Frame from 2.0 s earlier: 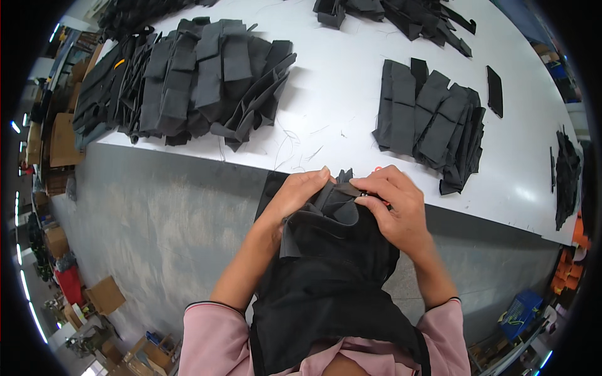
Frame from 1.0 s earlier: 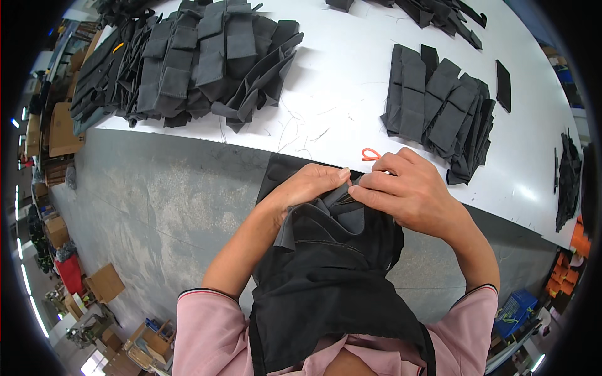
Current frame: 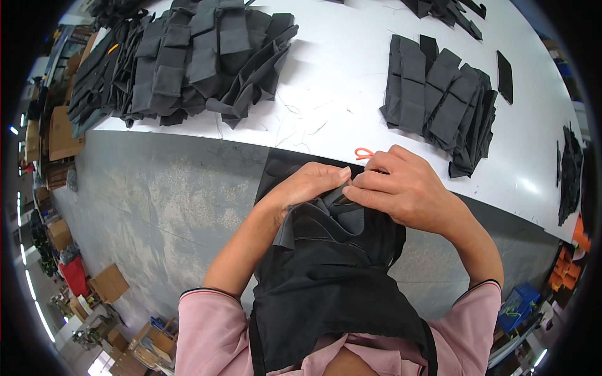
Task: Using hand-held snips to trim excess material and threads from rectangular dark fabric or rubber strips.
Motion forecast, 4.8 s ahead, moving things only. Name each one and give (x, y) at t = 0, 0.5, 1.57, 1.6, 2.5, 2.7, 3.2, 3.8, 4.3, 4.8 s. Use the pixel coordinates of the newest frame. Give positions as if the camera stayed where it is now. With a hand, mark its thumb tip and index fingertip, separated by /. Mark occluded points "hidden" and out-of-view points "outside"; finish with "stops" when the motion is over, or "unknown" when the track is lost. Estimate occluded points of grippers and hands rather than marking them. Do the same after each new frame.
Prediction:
dark grey sewn fabric strip: (326, 210) (347, 177) (333, 136) (333, 136) (332, 141) (333, 136) (328, 139) (332, 133) (325, 137) (323, 139)
black thread snips with orange cord: (356, 191) (372, 213) (363, 188) (364, 188) (365, 161) (361, 189) (350, 206) (366, 197) (349, 182) (358, 199)
left hand: (348, 168)/(353, 189) (344, 166)/(345, 161) (339, 174)/(317, 142) (339, 174)/(316, 142) (327, 149)/(331, 138) (324, 141)/(334, 130) (310, 136)/(336, 131) (319, 147)/(339, 138) (311, 154)/(327, 142) (309, 157)/(324, 146)
right hand: (369, 198)/(362, 192) (366, 202)/(360, 185) (364, 199)/(369, 175) (363, 198)/(368, 175) (355, 171)/(362, 152) (352, 195)/(360, 179) (344, 209)/(349, 194) (357, 203)/(363, 189) (347, 188)/(352, 172) (356, 198)/(361, 187)

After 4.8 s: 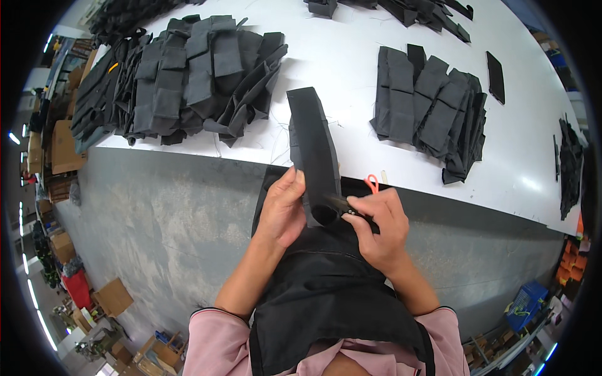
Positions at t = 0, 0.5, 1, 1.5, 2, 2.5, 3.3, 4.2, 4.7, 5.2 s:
dark grey sewn fabric strip: (315, 155) (314, 159) (316, 166) (314, 163) (316, 168) (315, 169) (307, 171) (309, 176) (312, 174) (314, 183)
black thread snips with orange cord: (350, 211) (358, 200) (357, 197) (356, 202) (355, 203) (345, 200) (346, 206) (317, 213) (336, 211) (365, 200)
left hand: (302, 173)/(317, 161) (298, 169)/(314, 164) (302, 174)/(312, 165) (301, 174)/(309, 163) (302, 174)/(313, 168) (300, 180)/(313, 174) (290, 173)/(306, 173) (306, 173)/(316, 195) (299, 168)/(327, 175) (315, 174)/(325, 168)
right hand: (349, 210)/(352, 199) (358, 203)/(363, 191) (356, 200)/(362, 187) (355, 207)/(360, 195) (357, 206)/(362, 195) (344, 207)/(347, 192) (348, 213)/(350, 199) (316, 219)/(319, 206) (325, 221)/(336, 197) (353, 209)/(364, 190)

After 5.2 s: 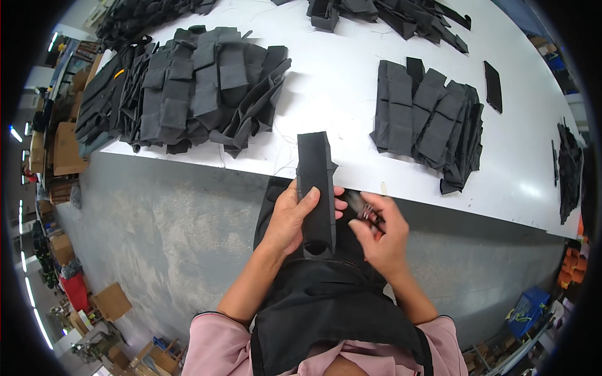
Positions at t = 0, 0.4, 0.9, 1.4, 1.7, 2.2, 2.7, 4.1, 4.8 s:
dark grey sewn fabric strip: (316, 194) (321, 199) (324, 203) (328, 205) (328, 211) (334, 228) (334, 227) (331, 231) (334, 233)
black thread snips with orange cord: (365, 211) (358, 192) (364, 194) (357, 201) (349, 200) (380, 183) (400, 159) (383, 203) (386, 200)
left hand: (317, 186)/(326, 179) (328, 194)/(330, 188) (329, 197)/(332, 193) (334, 201)/(333, 194) (336, 210)/(340, 202) (339, 200)/(354, 181) (339, 191)/(357, 183) (340, 195)/(354, 183) (344, 198)/(359, 189)
right hand: (353, 219)/(364, 200) (359, 197)/(361, 184) (359, 201)/(362, 190) (357, 207)/(359, 192) (352, 208)/(352, 193) (359, 192)/(356, 186) (373, 171)/(376, 165) (383, 204)/(386, 191) (384, 205)/(388, 191)

